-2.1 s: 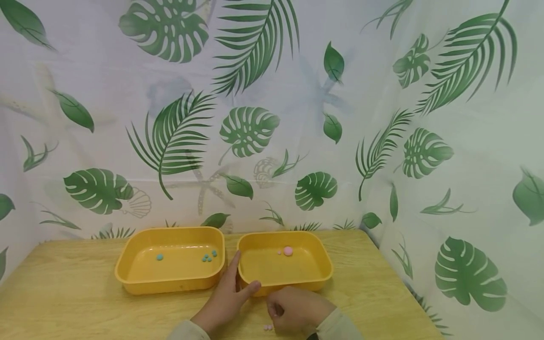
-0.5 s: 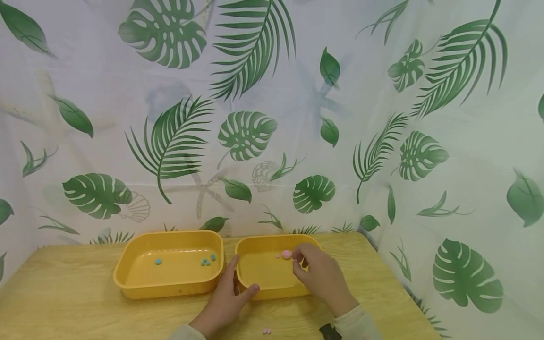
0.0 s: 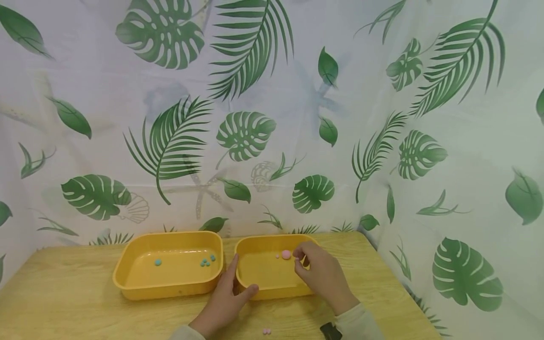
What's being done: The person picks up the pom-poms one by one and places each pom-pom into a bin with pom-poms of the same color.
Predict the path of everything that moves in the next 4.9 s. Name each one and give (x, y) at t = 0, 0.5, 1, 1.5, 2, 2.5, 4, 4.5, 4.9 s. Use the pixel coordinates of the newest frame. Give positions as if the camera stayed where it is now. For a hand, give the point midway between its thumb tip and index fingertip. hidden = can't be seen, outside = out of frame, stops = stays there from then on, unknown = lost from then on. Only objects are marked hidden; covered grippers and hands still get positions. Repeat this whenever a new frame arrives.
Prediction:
small pink pom-pom: (298, 260) (297, 260) (296, 258) (291, 241) hidden hidden (271, 262) stops
right hand: (302, 253) (303, 254) (301, 251) (296, 237) (287, 247) (285, 248) (285, 262) (287, 292) (282, 303)

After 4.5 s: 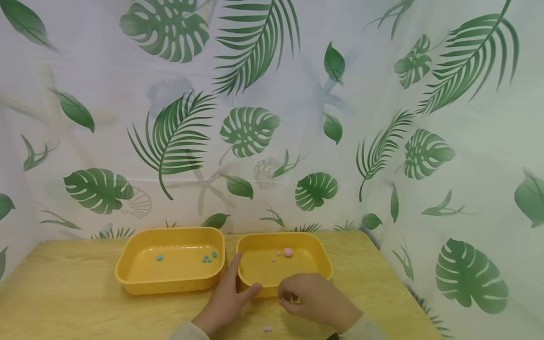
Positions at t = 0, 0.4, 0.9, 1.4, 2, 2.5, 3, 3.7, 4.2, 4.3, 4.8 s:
small pink pom-pom: (269, 329) (269, 329) (269, 329) hidden hidden hidden (295, 271) (301, 265) stops
right hand: (289, 290) (283, 301) (276, 318) (276, 319) (280, 311) (289, 294) (303, 264) (307, 259) stops

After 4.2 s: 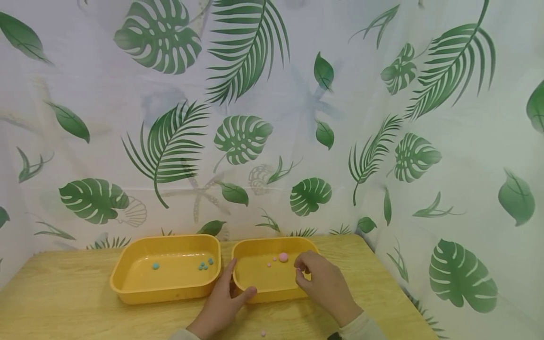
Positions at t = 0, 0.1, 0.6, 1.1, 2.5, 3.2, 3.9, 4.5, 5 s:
small pink pom-pom: (298, 269) (298, 269) (299, 268) (298, 269) hidden hidden (265, 261) stops
right hand: (304, 262) (304, 262) (304, 262) (303, 260) (283, 247) (280, 250) (271, 244) (274, 284) (273, 315)

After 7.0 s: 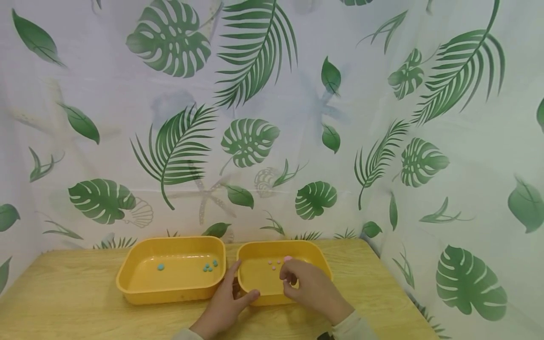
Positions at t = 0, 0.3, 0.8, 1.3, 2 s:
small pink pom-pom: (285, 280) (289, 275) (291, 274) (289, 265) hidden
right hand: (292, 273) (296, 268) (297, 266) (295, 260) (294, 252)

